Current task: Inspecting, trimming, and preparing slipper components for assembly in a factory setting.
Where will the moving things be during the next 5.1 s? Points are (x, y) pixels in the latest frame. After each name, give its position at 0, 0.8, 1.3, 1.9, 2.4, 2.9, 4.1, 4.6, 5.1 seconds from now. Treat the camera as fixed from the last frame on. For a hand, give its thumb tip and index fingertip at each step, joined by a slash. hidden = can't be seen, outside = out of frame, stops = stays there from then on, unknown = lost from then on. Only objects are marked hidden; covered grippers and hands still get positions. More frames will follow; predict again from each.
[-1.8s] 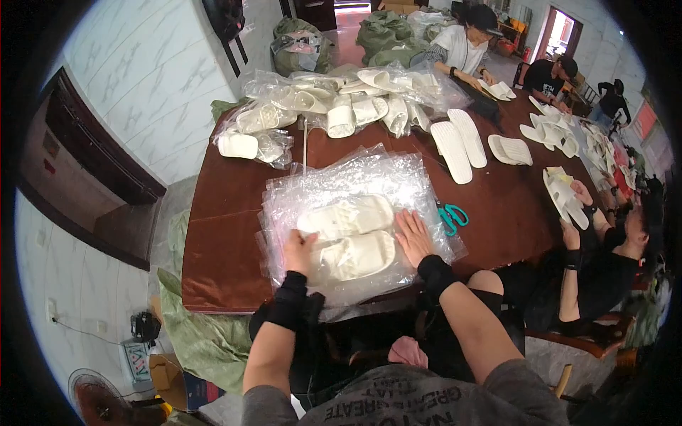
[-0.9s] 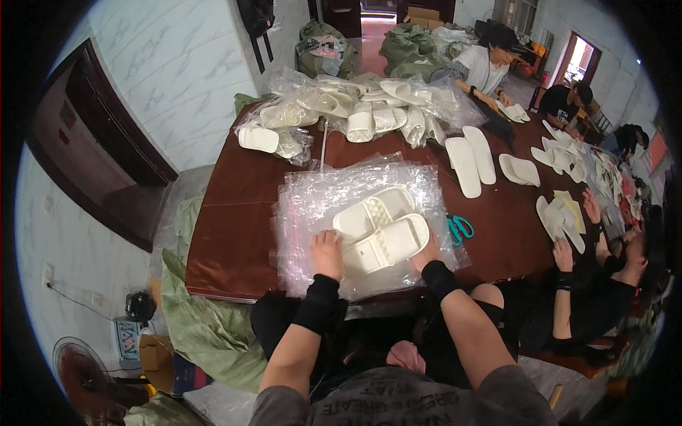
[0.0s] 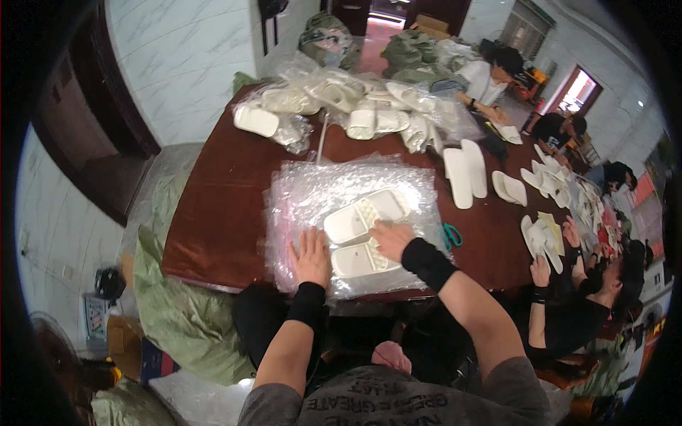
pair of white slippers: (368, 232) (497, 185) (507, 198) stops
pair of white slippers: (375, 121) (375, 121) (375, 121) (375, 121) (379, 119) (378, 130) (370, 209) stops
clear plastic bag: (375, 119) (375, 119) (375, 119) (377, 124) (377, 119) (387, 125) (469, 216) (435, 207) (485, 215)
right hand: (380, 245)/(375, 235) (500, 165)/(502, 168) (379, 146)/(382, 144) (385, 136)/(383, 136) (384, 116)/(385, 122) (421, 93)/(419, 93) (504, 225)/(508, 217) (469, 213)/(484, 196) (520, 239)/(519, 234)

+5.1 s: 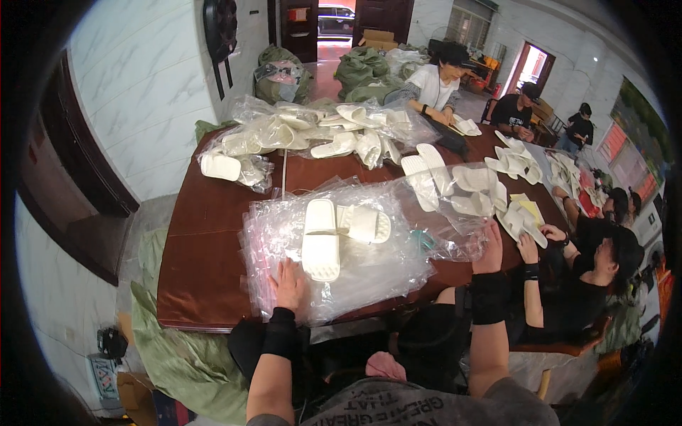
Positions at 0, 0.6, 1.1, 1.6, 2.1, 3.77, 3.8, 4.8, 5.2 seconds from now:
pair of white slippers: (338, 231) (338, 231) (338, 231) (338, 231) (338, 231) (329, 236) (330, 236) (499, 195) (478, 232)
clear plastic bag: (445, 213) (366, 243) (351, 260) (365, 260) (403, 292) (317, 257) (317, 258) (327, 251) (332, 248)
left hand: (301, 276)/(294, 261) (290, 277)/(288, 264) (289, 309)/(283, 300) (293, 300)/(256, 268) (285, 254)/(280, 260) (299, 288)/(284, 272) (299, 288)/(285, 272) (300, 289)/(282, 273) (314, 261)/(302, 242)
right hand: (488, 226)/(486, 222) (437, 240)/(428, 236) (404, 282)/(412, 272) (404, 291)/(408, 279) (416, 298)/(421, 291) (361, 218)/(353, 217) (357, 216)/(347, 217) (407, 223)/(406, 219) (402, 239)/(398, 228)

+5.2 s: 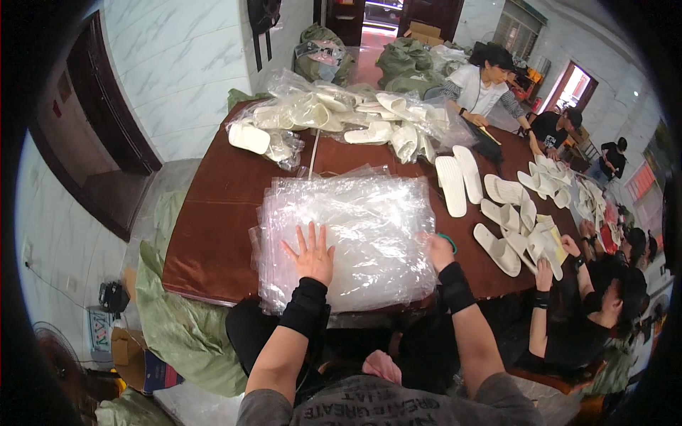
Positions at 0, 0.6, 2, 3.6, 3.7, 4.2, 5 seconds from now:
pair of white slippers: (410, 143) (410, 143) (424, 149) (331, 247) (331, 248) (324, 236) (330, 244)
clear plastic bag: (354, 243) (341, 214) (341, 214) (341, 214) (341, 214) hidden hidden
clear plastic bag: (411, 143) (411, 143) (423, 141) (346, 248) (347, 249) (347, 224) (346, 242)
left hand: (332, 248)/(322, 227) (329, 259)/(321, 238) (332, 258)/(323, 237) (333, 258)/(325, 241) (333, 259)/(325, 242) (329, 263)/(322, 249) (329, 259)/(321, 244)
right hand: (424, 241)/(422, 228) (389, 235)/(389, 216) (463, 107)/(453, 110) (398, 260)/(384, 241) (384, 266)/(382, 261) (409, 182)/(401, 185) (399, 238)/(402, 216)

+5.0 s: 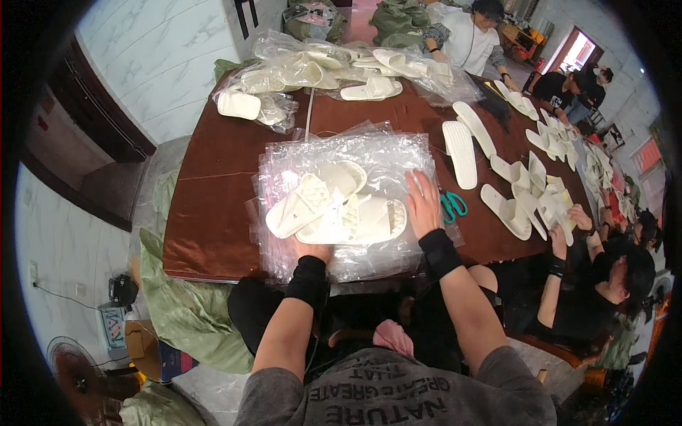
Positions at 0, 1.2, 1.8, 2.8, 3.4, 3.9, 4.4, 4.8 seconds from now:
pair of white slippers: (332, 208) (334, 197) (269, 212) (350, 194) (362, 195) (358, 193) (359, 206) (357, 207)
left hand: (333, 225)/(323, 208) (295, 210)/(292, 213) (224, 233)/(230, 230) (303, 229)/(298, 212) (306, 231)/(303, 212) (306, 235)/(301, 212) stops

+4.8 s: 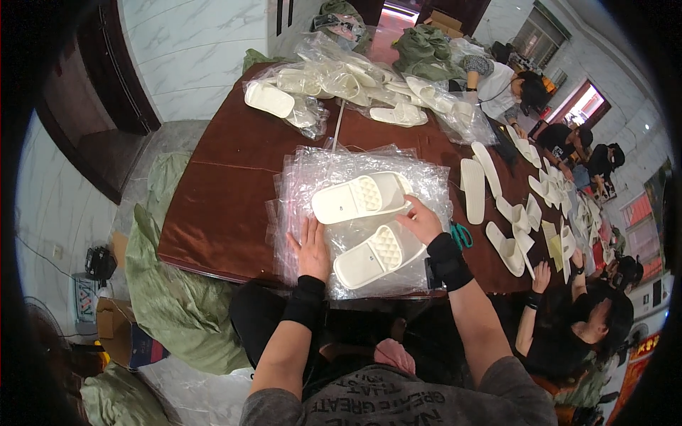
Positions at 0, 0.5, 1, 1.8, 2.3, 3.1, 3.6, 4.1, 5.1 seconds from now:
pair of white slippers: (371, 225) (361, 226) (479, 180) (512, 209) stops
pair of white slippers: (280, 103) (280, 103) (280, 103) (280, 103) (280, 103) (274, 110) (425, 126) (387, 222) (396, 231)
clear plastic bag: (293, 110) (293, 110) (293, 110) (293, 110) (293, 110) (287, 111) (424, 103) (376, 226) (386, 233)
left hand: (319, 246)/(320, 221) (318, 246)/(319, 224) (318, 246)/(319, 225) (320, 240)/(316, 224) (288, 144)/(284, 142) (259, 117)/(257, 119) (329, 76)/(353, 73) (319, 248)/(316, 229) (324, 247)/(325, 228)
right hand: (399, 217)/(405, 198) (380, 231)/(372, 221) (482, 166)/(483, 171) unknown

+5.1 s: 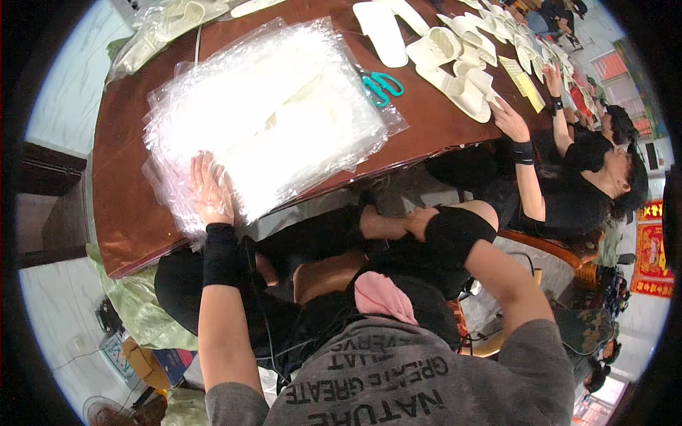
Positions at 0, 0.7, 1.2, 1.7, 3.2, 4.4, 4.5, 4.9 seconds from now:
left hand: (220, 172)/(209, 154) (216, 174)/(209, 157) (218, 173)/(208, 156) (217, 172)/(207, 156) (221, 175)/(210, 157) (243, 146)/(225, 137) (244, 145)/(227, 137) (256, 134)/(234, 122)
right hand: (414, 234)/(408, 228) (398, 228)/(394, 225) (402, 228)/(400, 227) (407, 229)/(405, 228) (400, 219)/(403, 215) (319, 106)/(322, 82) (318, 107)/(322, 82) unknown

